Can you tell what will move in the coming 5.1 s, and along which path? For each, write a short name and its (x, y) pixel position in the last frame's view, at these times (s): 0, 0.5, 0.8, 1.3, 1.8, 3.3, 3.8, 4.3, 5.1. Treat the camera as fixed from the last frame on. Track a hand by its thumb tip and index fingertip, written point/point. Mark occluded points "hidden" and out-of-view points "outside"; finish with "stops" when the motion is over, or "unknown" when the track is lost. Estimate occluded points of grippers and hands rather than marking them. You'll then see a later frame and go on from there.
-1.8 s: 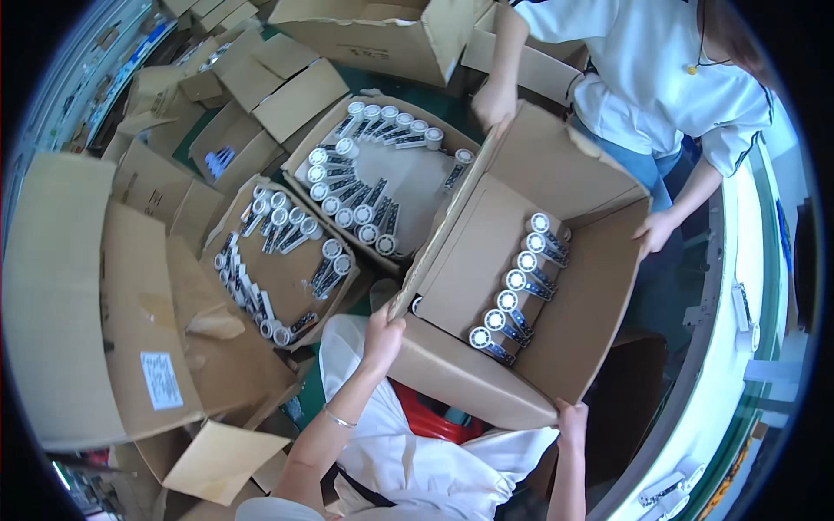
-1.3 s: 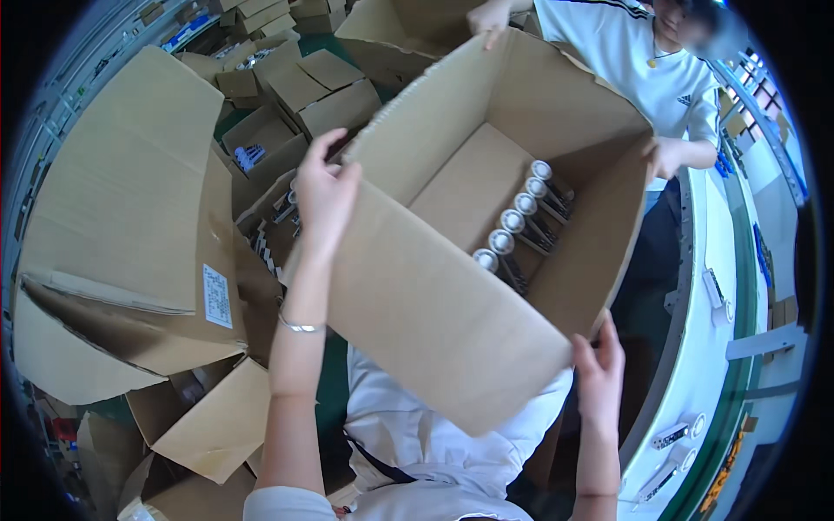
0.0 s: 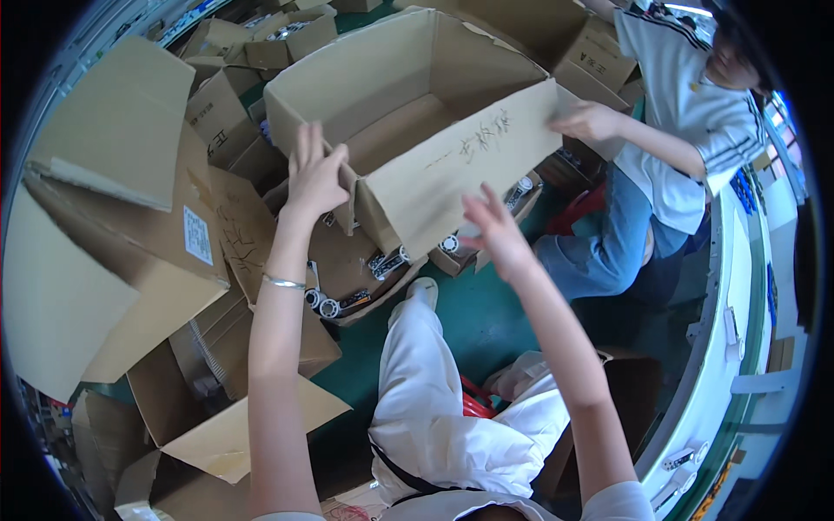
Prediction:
open cardboard box with a row of fans: (417, 137) (383, 142) (318, 167) (330, 161) (344, 154) (384, 181) stops
white handheld fan: (687, 456) (687, 456) (687, 456) (687, 456) (687, 456) (691, 453) (691, 446) (697, 467) (707, 451)
white handheld fan: (672, 488) (672, 488) (672, 488) (672, 488) (672, 488) (670, 482) (676, 486) (674, 506) (684, 507)
left hand: (339, 187)/(342, 161) (404, 225)/(409, 222) (430, 238)/(430, 234) (458, 226)/(458, 223) (413, 231)/(405, 215) (672, 470)/(702, 436) (678, 454)/(704, 446) (685, 472)/(712, 473) (693, 464)/(722, 460)
right hand: (465, 196)/(478, 191) (451, 165)/(477, 139) (427, 164)/(420, 118) (443, 160)/(429, 123) (415, 197)/(440, 152) (667, 479)/(689, 481) (668, 484)/(692, 477) (668, 504)/(694, 494) (667, 505)/(694, 493)

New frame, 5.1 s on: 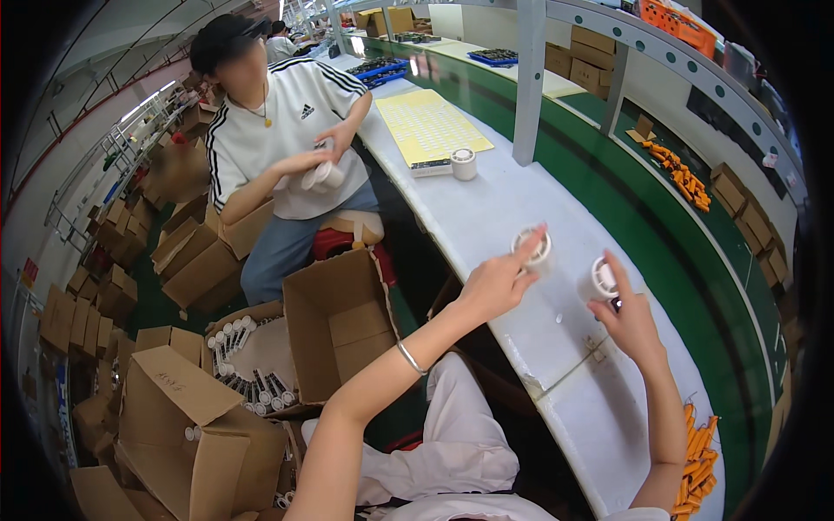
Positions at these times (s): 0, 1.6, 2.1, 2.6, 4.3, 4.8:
white handheld fan: (526, 255) hidden hidden outside hidden (182, 474)
white handheld fan: (609, 289) hidden hidden outside hidden (397, 474)

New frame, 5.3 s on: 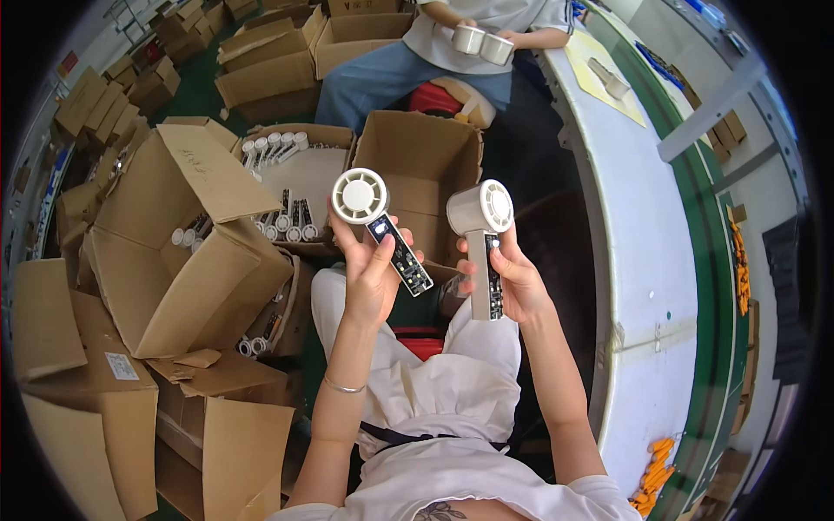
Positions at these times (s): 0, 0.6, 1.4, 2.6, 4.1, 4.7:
white handheld fan: (378, 227) (403, 234) (391, 277) (358, 233) hidden hidden
white handheld fan: (483, 240) (415, 199) (384, 254) (379, 250) (379, 250) hidden
white handheld fan: (293, 224) (293, 224) (293, 224) (310, 218) (347, 341) (370, 288)
white handheld fan: (309, 223) (309, 223) (309, 223) (321, 213) (353, 308) (437, 266)
left hand: (391, 238)/(347, 199) (407, 223)/(398, 221) (379, 262)/(380, 268) (325, 220)/(308, 211) (361, 340)/(343, 328) (374, 296)/(387, 288)
right hand: (494, 250)/(492, 201) (416, 214)/(419, 192) (395, 264)/(389, 246) (392, 257)/(385, 247) (368, 330)/(366, 315) (443, 283)/(428, 270)

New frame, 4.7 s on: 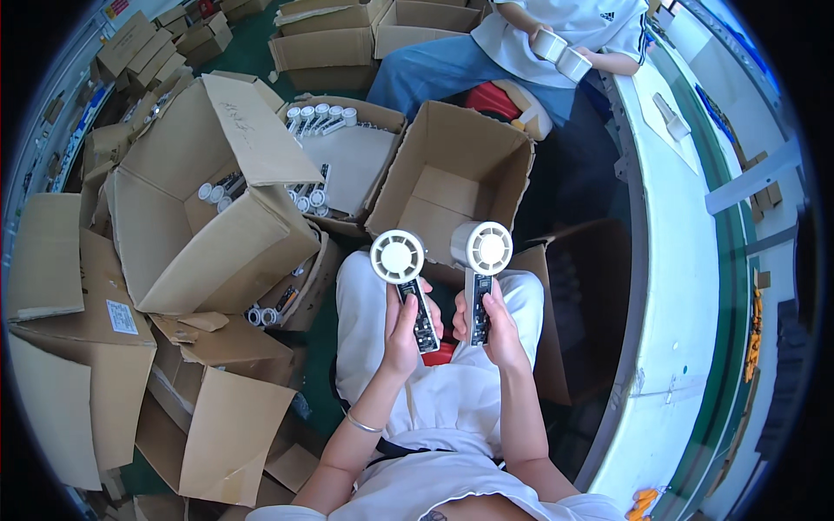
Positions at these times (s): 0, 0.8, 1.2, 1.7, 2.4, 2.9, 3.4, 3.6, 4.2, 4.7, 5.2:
white handheld fan: (481, 274) (475, 283) (476, 284) (478, 287) (516, 284) (504, 287) (498, 288) (494, 290) (483, 293) stops
left hand: (410, 294)/(423, 287) (426, 293)/(428, 276) (430, 294)/(429, 276) (434, 295)/(431, 270) (431, 299)/(430, 275) (431, 300)/(430, 277) (430, 298)/(424, 271) (429, 297)/(420, 268) (426, 298)/(416, 267) (429, 300)/(419, 271) (429, 303)/(412, 268)
right hand: (485, 294)/(470, 276) (485, 300)/(470, 281) (488, 298)/(471, 282) (489, 302)/(470, 286) (520, 300)/(504, 274) (507, 303)/(493, 279) (500, 305)/(488, 285) (497, 305)/(483, 286) (490, 311)/(478, 286) stops

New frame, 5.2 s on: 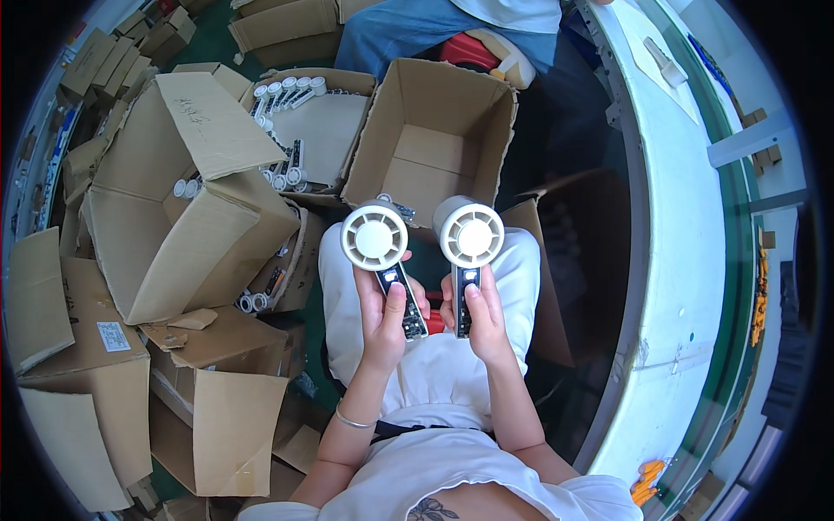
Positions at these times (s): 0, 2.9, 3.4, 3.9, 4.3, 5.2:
white handheld fan: (387, 267) hidden hidden (104, 427) (219, 205) (313, 203)
white handheld fan: (469, 263) hidden hidden hidden (477, 133) (414, 214)

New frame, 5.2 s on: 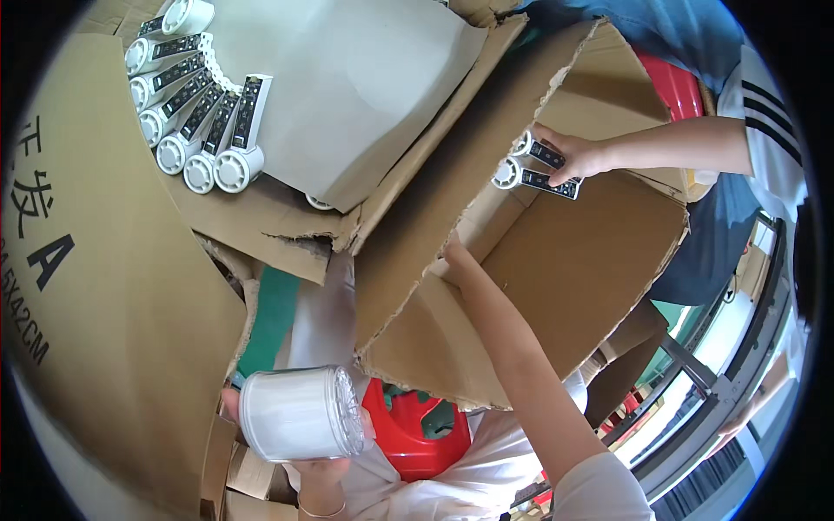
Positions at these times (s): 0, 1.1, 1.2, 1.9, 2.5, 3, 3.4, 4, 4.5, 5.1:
white handheld fan: (302, 417) outside outside outside outside outside outside outside outside outside
white handheld fan: (439, 264) (429, 227) stops
left hand: (221, 408)/(299, 381) outside outside outside outside outside outside unknown

